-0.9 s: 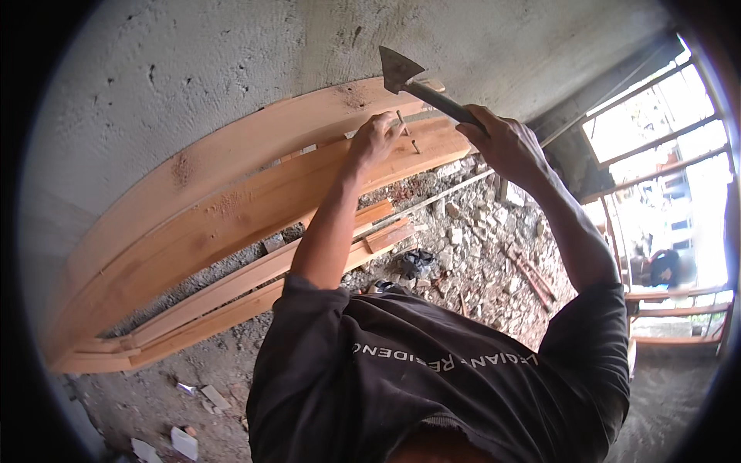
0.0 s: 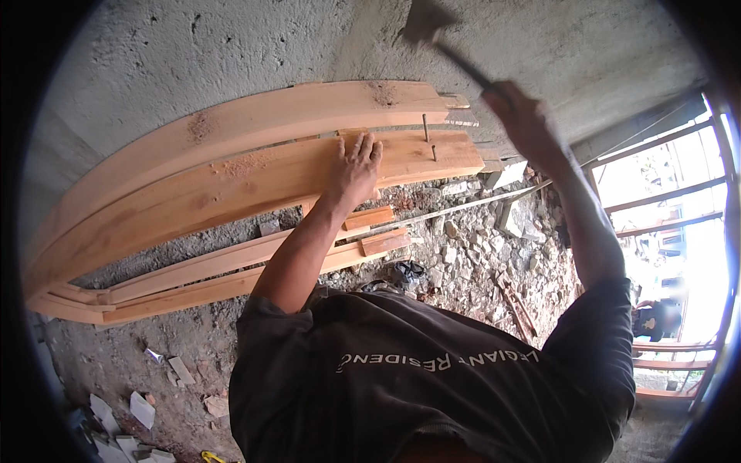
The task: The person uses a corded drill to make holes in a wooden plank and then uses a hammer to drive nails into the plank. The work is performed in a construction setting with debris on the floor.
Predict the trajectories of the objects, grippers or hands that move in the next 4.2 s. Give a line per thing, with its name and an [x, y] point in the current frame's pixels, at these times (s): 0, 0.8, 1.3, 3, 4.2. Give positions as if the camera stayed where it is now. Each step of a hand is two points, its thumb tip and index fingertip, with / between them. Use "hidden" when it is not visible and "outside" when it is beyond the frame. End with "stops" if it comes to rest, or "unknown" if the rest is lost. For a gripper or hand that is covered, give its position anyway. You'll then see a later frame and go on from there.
hatchet-style hammer with dark handle: [454, 56] [461, 109] [460, 98] [459, 115] [502, 45]
right hand: [490, 96]/[493, 97] [491, 128]/[504, 137] [489, 119]/[509, 126] [490, 131]/[508, 128] [510, 107]/[511, 112]

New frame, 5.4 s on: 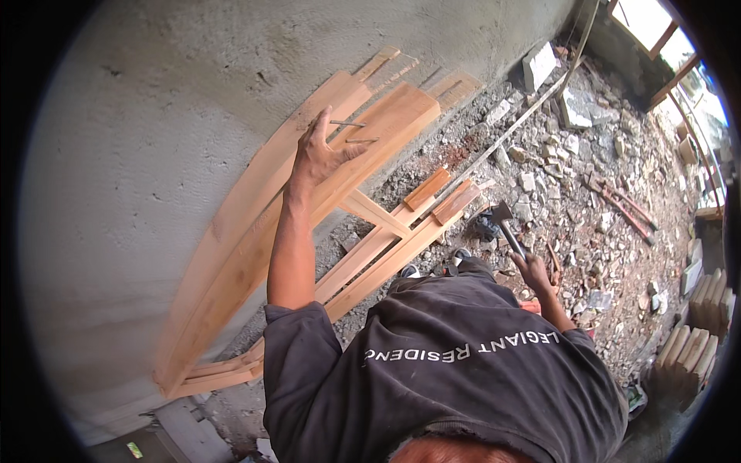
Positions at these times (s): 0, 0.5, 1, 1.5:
hatchet-style hammer with dark handle: [509, 234] [529, 282] [503, 237] [302, 184]
left hand: [362, 149]/[326, 111] [357, 142]/[339, 112] [316, 172]/[288, 152] [253, 261]/[238, 257]
right hand: [513, 255]/[522, 264] [527, 293]/[535, 304] [508, 263]/[518, 269] [333, 210]/[350, 201]

